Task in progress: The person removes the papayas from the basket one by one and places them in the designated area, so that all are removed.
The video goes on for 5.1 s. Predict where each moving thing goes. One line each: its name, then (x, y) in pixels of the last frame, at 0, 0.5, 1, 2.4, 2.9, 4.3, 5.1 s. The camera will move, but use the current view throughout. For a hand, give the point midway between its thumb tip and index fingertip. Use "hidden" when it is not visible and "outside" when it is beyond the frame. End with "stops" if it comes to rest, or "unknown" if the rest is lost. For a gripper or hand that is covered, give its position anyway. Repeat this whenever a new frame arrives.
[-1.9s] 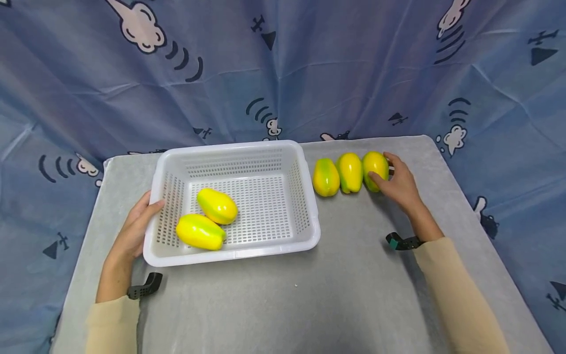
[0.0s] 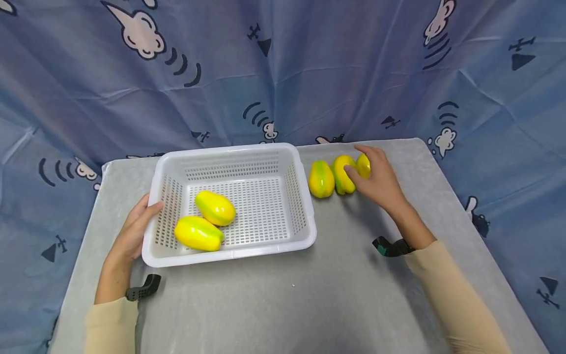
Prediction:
right hand: (359, 157) (341, 159) (322, 158) (264, 172) (243, 181) (218, 204) (227, 201)

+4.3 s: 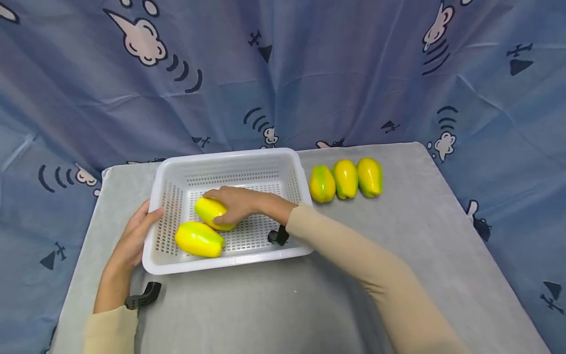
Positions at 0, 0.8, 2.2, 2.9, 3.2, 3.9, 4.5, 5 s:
yellow-green papaya: (215, 213) (223, 210) (260, 191) (310, 192) (329, 197) (342, 210) (347, 217) (346, 217)
right hand: (218, 208) (228, 206) (267, 186) (322, 188) (342, 193) (355, 206) (357, 213) (357, 213)

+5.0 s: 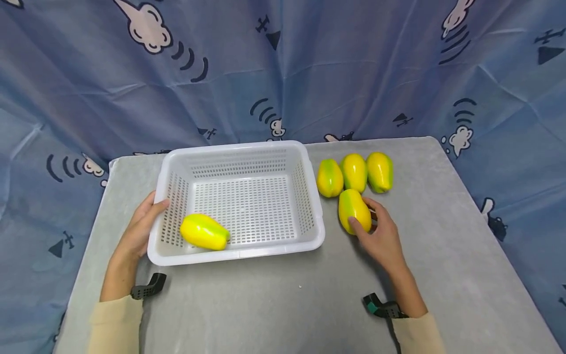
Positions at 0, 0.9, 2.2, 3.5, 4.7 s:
right hand: (365, 209) (366, 208) (361, 200) (295, 181) (232, 199)

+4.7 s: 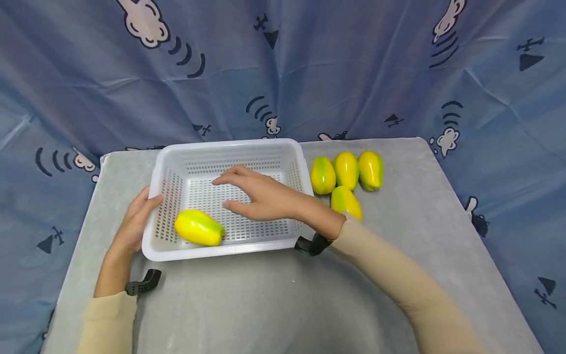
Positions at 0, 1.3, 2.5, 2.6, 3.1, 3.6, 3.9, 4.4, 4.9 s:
yellow-green papaya: (199, 228) (199, 228) (203, 225) (205, 223) (212, 210) (223, 203) (232, 197) (250, 193) (269, 188)
right hand: (229, 196) (197, 215) (198, 224) (200, 221) (211, 209) (223, 201) (233, 194) (253, 186) (274, 179)

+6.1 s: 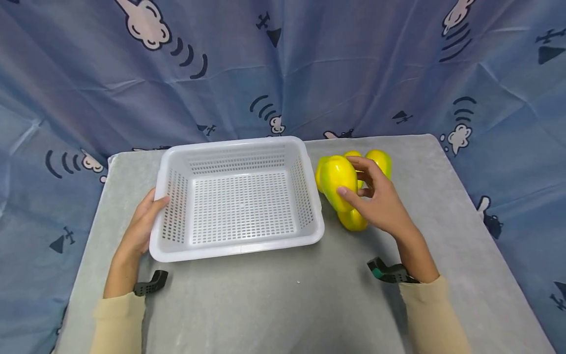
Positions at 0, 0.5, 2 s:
yellow-green papaya: (340, 184) (378, 192) (376, 207)
right hand: (352, 174) (389, 182) (389, 196)

